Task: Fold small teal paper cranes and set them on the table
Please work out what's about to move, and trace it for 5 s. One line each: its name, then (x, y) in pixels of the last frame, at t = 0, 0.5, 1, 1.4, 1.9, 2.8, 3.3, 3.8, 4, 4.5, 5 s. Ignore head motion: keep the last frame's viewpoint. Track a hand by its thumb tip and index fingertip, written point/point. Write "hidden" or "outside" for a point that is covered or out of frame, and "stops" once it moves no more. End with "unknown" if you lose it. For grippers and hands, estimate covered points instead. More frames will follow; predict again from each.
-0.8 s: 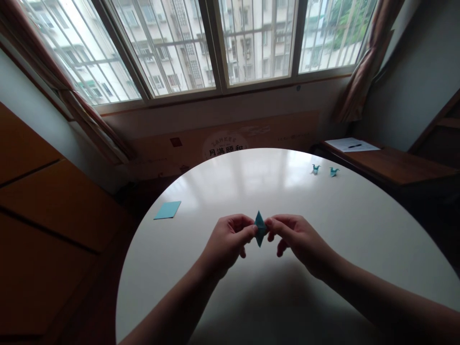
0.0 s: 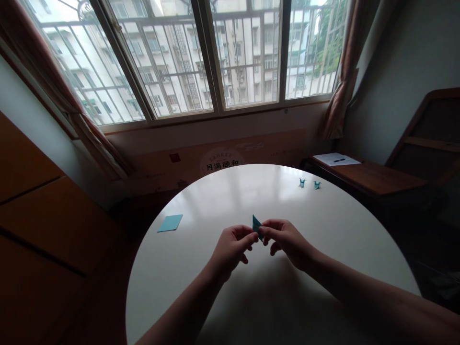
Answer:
left hand: (262, 236)/(259, 238) (261, 232)/(259, 234) (260, 230)/(260, 234) (257, 227)/(255, 231) (257, 230)/(248, 234) (257, 232)/(256, 230) (255, 230)/(257, 229) (256, 231)/(257, 229) (254, 231)/(255, 231) (256, 229)/(251, 221) (257, 230)/(255, 235)
right hand: (258, 229)/(257, 235) (255, 232)/(258, 238) (259, 224)/(257, 230) (257, 232)/(254, 227) (257, 231)/(252, 232) (257, 230)/(255, 229) (256, 230)/(255, 228) (256, 228)/(254, 226) (256, 228)/(253, 225) (257, 235)/(255, 229) (256, 241)/(256, 233)

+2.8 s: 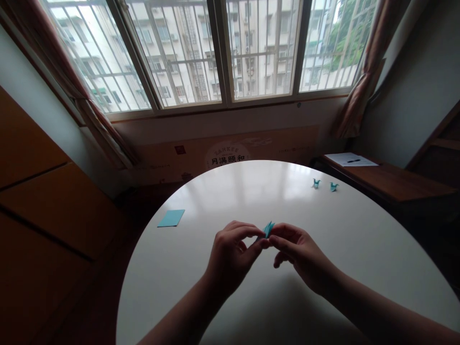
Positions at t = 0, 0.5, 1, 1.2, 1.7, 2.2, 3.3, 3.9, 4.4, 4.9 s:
partly folded teal paper crane: (268, 231) (268, 232) (267, 230) (267, 237) (263, 238) (264, 241) stops
left hand: (268, 241)/(267, 238) (266, 238)/(268, 238) (267, 241)/(267, 237) (264, 239)/(265, 239) (267, 238)/(260, 226) (269, 240)/(265, 244) (272, 244)/(274, 243) (269, 239)/(269, 245) stops
right hand: (269, 239)/(265, 237) (268, 240)/(266, 236) (267, 237)/(264, 234) (268, 237)/(263, 232) (268, 245)/(266, 238) (267, 252)/(267, 243) (267, 248)/(269, 235) (271, 243)/(268, 226) (267, 246)/(268, 228) (266, 245)/(269, 252)

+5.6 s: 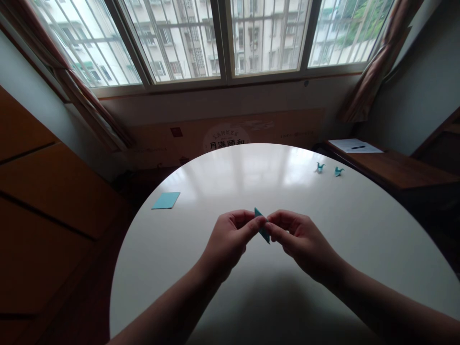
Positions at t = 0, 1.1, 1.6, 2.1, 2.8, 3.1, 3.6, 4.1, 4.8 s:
partly folded teal paper crane: (262, 226) (261, 214) (260, 216) (259, 220) (263, 223) (262, 224) (261, 223) (262, 223) (264, 219)
left hand: (268, 218)/(267, 227) (273, 224)/(274, 220) (265, 223)/(269, 222) (265, 219)/(267, 222) (268, 223)/(269, 229) (264, 219)/(268, 227) (264, 218)/(265, 225) (265, 219)/(258, 209) (263, 220)/(261, 226)
right hand: (262, 227)/(259, 231) (267, 224)/(267, 225) (262, 225)/(264, 221) (267, 220)/(262, 222) (267, 230)/(264, 225) (266, 230)/(264, 223) (264, 232)/(259, 221) (263, 228)/(256, 224) (264, 226)/(258, 220)

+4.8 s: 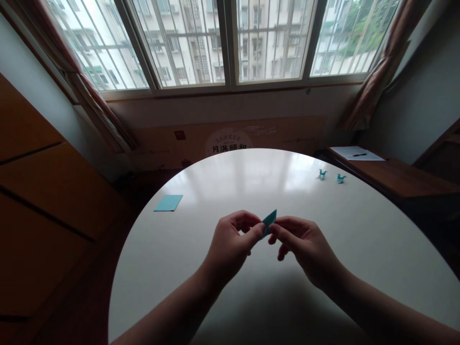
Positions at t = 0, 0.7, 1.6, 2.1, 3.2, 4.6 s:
left hand: (268, 225)/(265, 230) (267, 223)/(268, 227) (269, 228)/(269, 232) (270, 226)/(269, 232) (273, 227)/(268, 237) (275, 232)/(271, 241)
right hand: (269, 230)/(262, 225) (270, 232)/(263, 226) (268, 233)/(259, 229) (267, 236)/(259, 231) (271, 234)/(264, 229) (270, 231)/(272, 237)

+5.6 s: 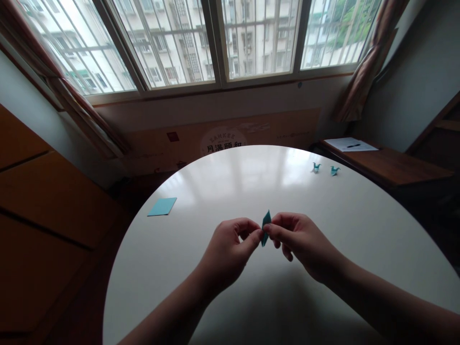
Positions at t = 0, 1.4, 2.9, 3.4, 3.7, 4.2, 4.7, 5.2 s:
partly folded teal paper crane: (266, 228) (258, 233) (259, 223) (258, 225) (261, 217) stops
left hand: (266, 231)/(268, 242) (266, 230)/(261, 233) (260, 224)/(255, 208) (260, 226)/(256, 226) (263, 228)/(259, 226) (264, 229)/(259, 226) (258, 226)/(260, 223) (259, 227)/(259, 215)
right hand: (262, 231)/(268, 238) (257, 239)/(256, 243) (260, 228)/(255, 231) (258, 228)/(257, 225) (262, 223)/(256, 223) (262, 224)/(256, 223) (261, 226)/(255, 221) (262, 227)/(260, 220)

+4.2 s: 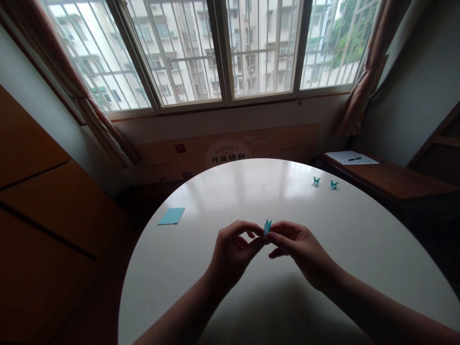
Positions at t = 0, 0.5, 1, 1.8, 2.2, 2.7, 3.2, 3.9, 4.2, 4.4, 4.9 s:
left hand: (268, 239)/(264, 236) (263, 236)/(265, 234) (264, 237)/(264, 226) (262, 236)/(269, 232) (262, 239)/(268, 241) (262, 235)/(257, 234) (264, 233)/(262, 231) (262, 230)/(253, 229) (260, 230)/(255, 232) (260, 231)/(254, 232) (260, 232)/(258, 233)
right hand: (266, 235)/(262, 233) (266, 236)/(260, 232) (267, 237)/(265, 231) (268, 238)/(268, 235) (268, 238)/(267, 236) (263, 240)/(267, 236) (265, 236)/(263, 234) (262, 238)/(263, 235) (263, 238)/(264, 236) (264, 238)/(269, 228) (262, 243)/(263, 237)

